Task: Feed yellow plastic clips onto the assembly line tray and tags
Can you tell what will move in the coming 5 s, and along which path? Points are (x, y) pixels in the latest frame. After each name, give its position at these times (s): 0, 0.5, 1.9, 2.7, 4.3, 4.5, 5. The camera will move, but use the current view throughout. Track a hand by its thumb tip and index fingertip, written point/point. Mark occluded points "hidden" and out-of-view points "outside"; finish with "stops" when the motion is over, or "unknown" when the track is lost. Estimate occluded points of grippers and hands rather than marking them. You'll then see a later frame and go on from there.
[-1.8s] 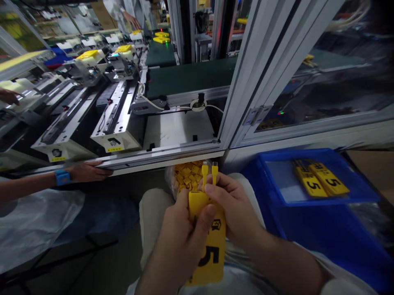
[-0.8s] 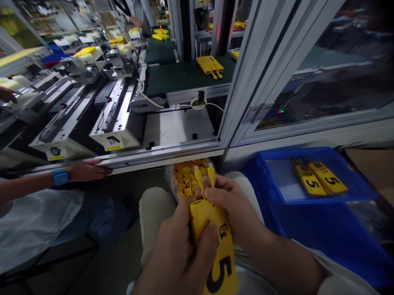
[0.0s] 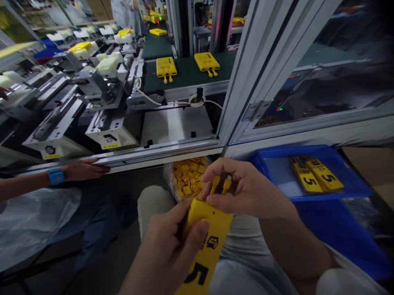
yellow power bank with cables: (204, 247) (203, 244) (205, 213) (205, 242) (203, 228) (202, 226) (199, 213)
left hand: (210, 223)/(208, 226) (205, 216)/(202, 218) (201, 215)/(201, 203) (197, 213)/(197, 207) (179, 215)/(196, 198) (183, 215)/(194, 198) (185, 204)/(195, 186)
right hand: (207, 203)/(203, 184) (202, 198)/(203, 186) (216, 228)/(215, 200) (201, 216)/(203, 192) (205, 191)/(202, 178) (206, 190)/(201, 177) (204, 186)/(199, 169)

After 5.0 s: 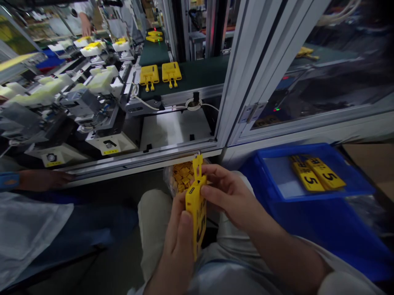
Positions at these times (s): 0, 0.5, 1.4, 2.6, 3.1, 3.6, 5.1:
yellow power bank with cables: (197, 217) (196, 208) (198, 214) (212, 260) (207, 247) (207, 238) (205, 252)
left hand: (183, 208)/(193, 190) (193, 222)/(196, 189) (208, 240)/(196, 195) (184, 207)/(239, 252) (205, 212)/(208, 213) (210, 214)/(208, 216) (205, 215)/(204, 220)
right hand: (200, 190)/(196, 173) (197, 212)/(197, 190) (199, 222)/(200, 195) (205, 212)/(204, 215) (201, 204)/(205, 205) (208, 206)/(207, 207) (207, 194)/(204, 201)

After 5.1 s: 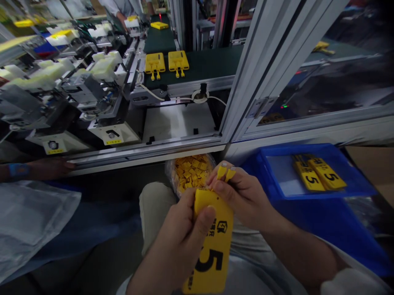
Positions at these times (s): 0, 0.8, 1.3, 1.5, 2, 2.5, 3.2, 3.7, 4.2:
yellow power bank with cables: (212, 242) (211, 246) (211, 250) (206, 248) (210, 250) (205, 240) (204, 234) (205, 201) (207, 197)
left hand: (213, 206)/(209, 212) (209, 208)/(209, 215) (210, 213)/(213, 215) (207, 210)/(207, 216) (209, 215)/(211, 220) (203, 209)/(204, 204) (198, 205)/(200, 203) (199, 209)/(203, 195) (201, 203)/(203, 188)
right hand: (215, 185)/(211, 192) (217, 197)/(212, 193) (215, 211)/(210, 208) (212, 205)/(207, 199) (217, 207)/(211, 201) (215, 195)/(208, 186) (224, 203)/(216, 183) (224, 201)/(224, 184) (210, 206)/(218, 184)

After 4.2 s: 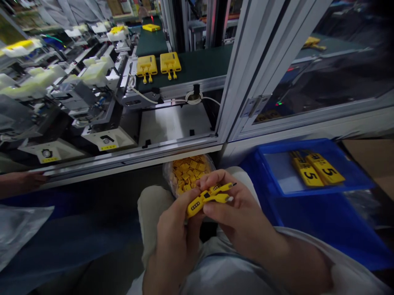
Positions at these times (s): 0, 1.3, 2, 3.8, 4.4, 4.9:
yellow power bank with cables: (202, 202) (203, 211) (202, 209) (149, 129) (146, 131) (144, 133)
yellow power bank with cables: (170, 62) (170, 62) (170, 62) (170, 62) (163, 57) (179, 98)
left hand: (197, 207)/(197, 193) (196, 218)/(200, 203) (196, 215)/(197, 199) (144, 131)/(150, 130) (181, 66)/(167, 58) (175, 106)/(172, 96)
right hand: (204, 213)/(211, 188) (204, 230)/(210, 198) (204, 228)/(213, 196) (189, 173)/(182, 168) unknown

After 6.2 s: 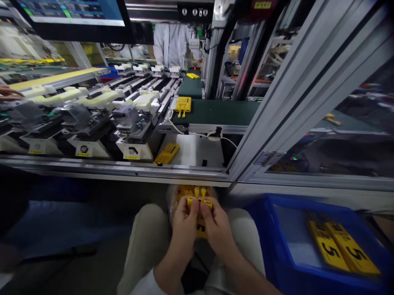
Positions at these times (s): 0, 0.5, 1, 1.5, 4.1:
yellow power bank with cables: (200, 215) (207, 183) (176, 151) (181, 150) hidden
yellow power bank with cables: (183, 104) (183, 104) (183, 104) (184, 104) (170, 142)
left hand: (198, 200)/(198, 201) (205, 182)/(206, 177) (171, 161)/(178, 160) (203, 116)/(189, 110) (175, 151)/(181, 153)
right hand: (202, 203)/(197, 201) (202, 191)/(196, 192) (193, 208)/(190, 210) (195, 201)/(191, 197) (190, 207)/(185, 208)

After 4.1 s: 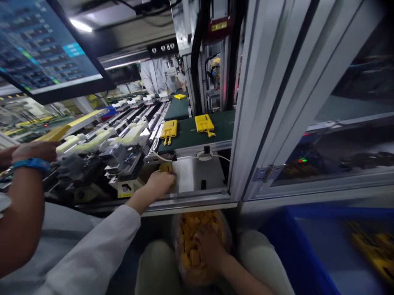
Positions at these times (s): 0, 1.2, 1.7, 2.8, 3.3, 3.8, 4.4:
yellow power bank with cables: (166, 170) (166, 178) (166, 178) (166, 178) (166, 178) hidden hidden
yellow power bank with cables: (169, 129) outside outside (194, 291) (194, 232) (175, 197) (162, 174)
yellow power bank with cables: (204, 124) (204, 124) (204, 124) (204, 124) (204, 124) (204, 124) (175, 133)
left hand: (170, 180)/(176, 180) (202, 288)/(202, 276) outside (191, 285)/(194, 275) (181, 238)/(189, 230) unknown
right hand: (199, 240)/(194, 242) (205, 259)/(201, 262) (187, 284)/(192, 285) (196, 275)/(192, 266) (209, 226)/(199, 225) (201, 257)/(194, 250) (199, 247)/(196, 244)

